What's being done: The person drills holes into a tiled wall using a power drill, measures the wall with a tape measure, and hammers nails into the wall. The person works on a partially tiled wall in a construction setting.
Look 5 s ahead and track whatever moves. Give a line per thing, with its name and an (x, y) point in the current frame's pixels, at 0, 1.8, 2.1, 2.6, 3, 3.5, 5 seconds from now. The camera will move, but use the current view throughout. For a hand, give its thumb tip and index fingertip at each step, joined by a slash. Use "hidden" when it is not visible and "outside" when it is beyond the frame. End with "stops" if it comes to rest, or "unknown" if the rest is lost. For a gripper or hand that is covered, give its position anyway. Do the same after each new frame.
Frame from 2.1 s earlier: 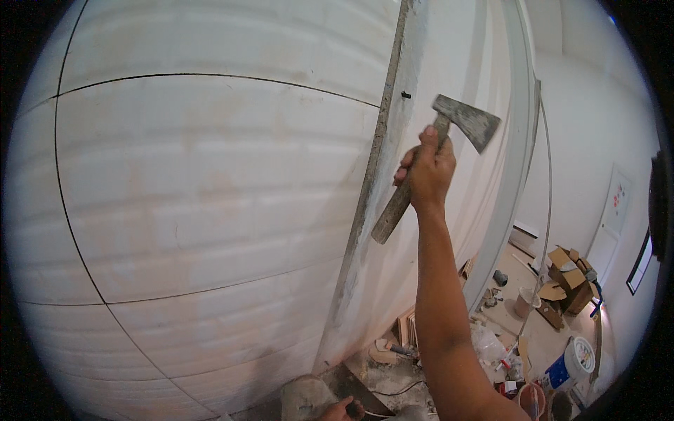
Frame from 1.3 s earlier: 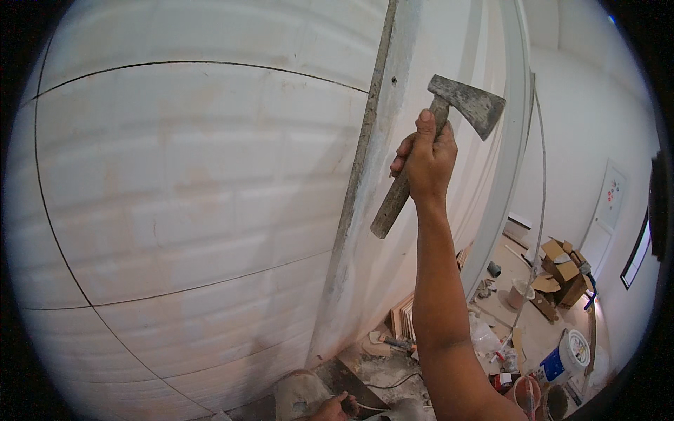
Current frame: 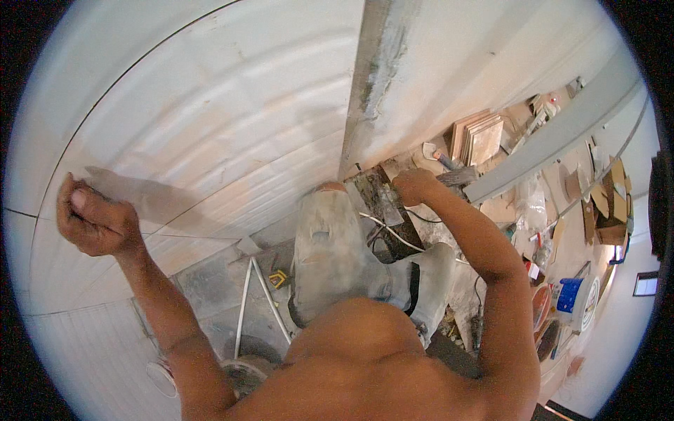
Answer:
hatchet with wooden handle: (440, 180) (406, 158) (414, 160) (413, 160) (401, 221) (416, 314) hidden
left hand: (72, 193)/(66, 180) (76, 207)/(65, 200) (72, 212)/(62, 202) (76, 204)/(66, 192) (71, 190)/(61, 182) (79, 172)/(68, 176) (517, 179)/(495, 168)
right hand: (407, 196)/(402, 187) (389, 188)/(384, 176) (387, 187)/(383, 174) (382, 182)/(381, 172) (400, 224)/(407, 217) (414, 318)/(420, 317) unknown

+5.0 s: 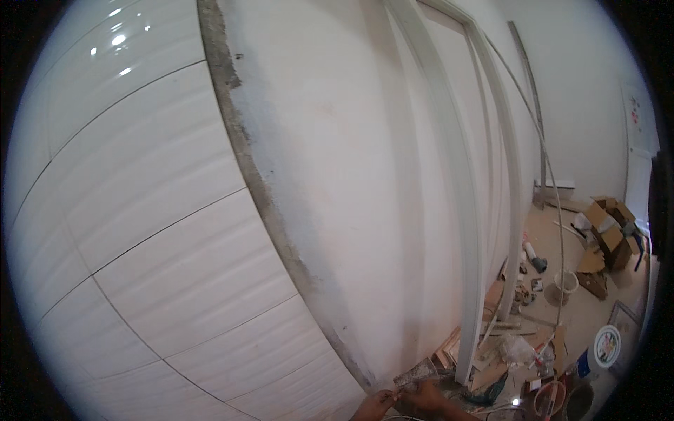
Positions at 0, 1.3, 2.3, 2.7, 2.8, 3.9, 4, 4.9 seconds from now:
hatchet with wooden handle: (417, 383) (463, 351) (467, 340) (421, 309) (408, 300) (270, 76) (273, 72) (279, 68)
small black wall plug: hidden (349, 269) (250, 108) (232, 50) (234, 51) (241, 53) stops
left hand: (394, 399)/(393, 397) (345, 279)/(340, 266) (254, 116)/(249, 108) (236, 54)/(230, 54) (239, 54)/(235, 54) (238, 59)/(233, 60) (237, 62)/(233, 61) (220, 47)/(220, 43)
right hand: (398, 394)/(404, 387) (456, 334)/(451, 343) (469, 321)/(459, 321) (415, 337)/(405, 333) (403, 325)/(394, 321) (262, 79)/(277, 75) (263, 79)/(277, 76) (263, 82)/(278, 81)

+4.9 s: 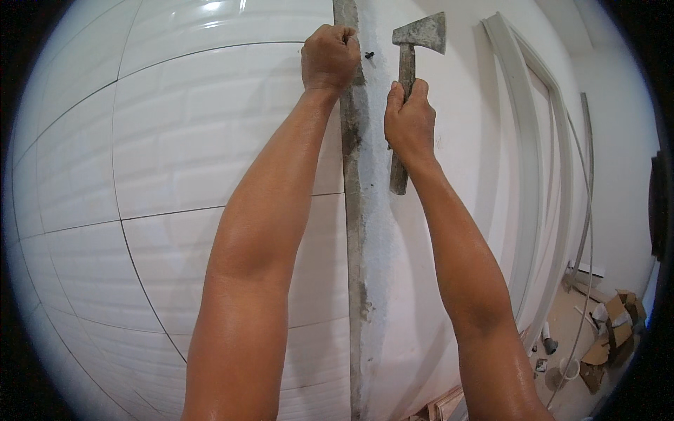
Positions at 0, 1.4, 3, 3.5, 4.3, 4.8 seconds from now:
hatchet with wooden handle: (406, 82) (393, 86) hidden outside hidden hidden

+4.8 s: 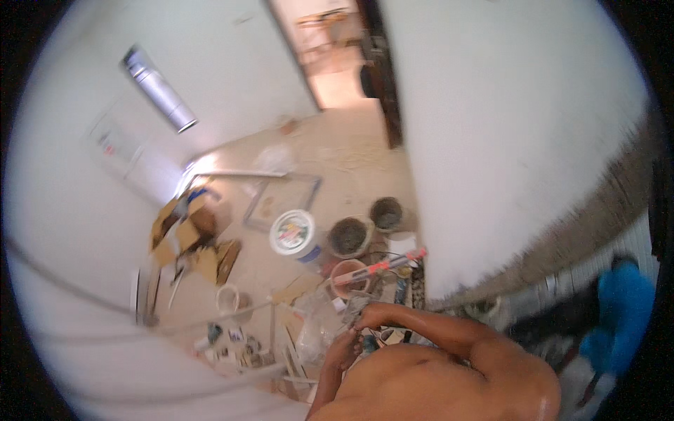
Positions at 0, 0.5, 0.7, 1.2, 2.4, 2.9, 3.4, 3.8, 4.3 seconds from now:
hatchet with wooden handle: (360, 314) (379, 329) (385, 334) (400, 346) (454, 388) (458, 400) (462, 403) (473, 385) (591, 294)
left hand: (351, 331)/(359, 332) (359, 341)/(361, 345) (356, 334)/(360, 340) (339, 349)/(340, 348) (335, 374)/(332, 373) (334, 371)/(333, 370) (349, 359)/(348, 355) (345, 363)/(344, 359) (355, 215)/(357, 220)
right hand: (353, 335)/(367, 330) (357, 342)/(363, 340) (365, 337)/(372, 336) (409, 348)/(411, 348) (438, 399)/(439, 395) (439, 408)/(441, 404) (443, 411)/(445, 410) (460, 390)/(464, 391) (593, 292)/(590, 278)

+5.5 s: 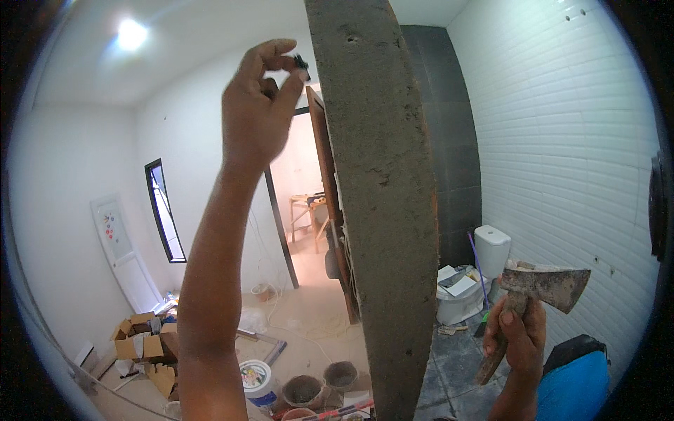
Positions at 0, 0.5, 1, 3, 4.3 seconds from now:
hatchet with wooden handle: (516, 305) (522, 283) (526, 170) (409, 64) (422, 68)
small black wall plug: (302, 66) (340, 16) (352, 25) (347, 36) hidden
left hand: (301, 71)/(286, 45) (339, 24)/(332, 10) (345, 28)/(338, 23) (285, 68)/(281, 64) (285, 93)/(283, 88)
right hand: (508, 308)/(500, 305) (511, 289)/(504, 278) (519, 161)/(509, 156) (375, 22)/(386, 22) (369, 24)/(395, 28)

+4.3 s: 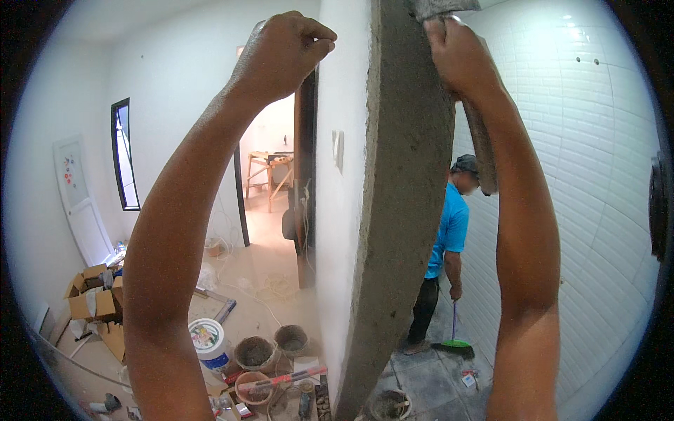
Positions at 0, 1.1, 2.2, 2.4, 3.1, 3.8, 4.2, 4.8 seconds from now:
hatchet with wooden handle: (458, 63) (459, 56) (471, 60) (463, 65) outside outside outside outside
small black wall plug: hidden hidden hidden hidden hidden (348, 398) (372, 392) (360, 381)
left hand: (329, 42)/(323, 37) (319, 64)/(314, 60) (310, 79)/(308, 75) (326, 81)/(323, 76) (291, 369)/(293, 371) (349, 401)/(349, 395) (372, 396)/(370, 389) (363, 382)/(363, 384)
right hand: (431, 11)/(443, 22) (426, 9)/(440, 23) (431, 14)/(444, 30) (436, 18)/(447, 39) outside outside outside outside

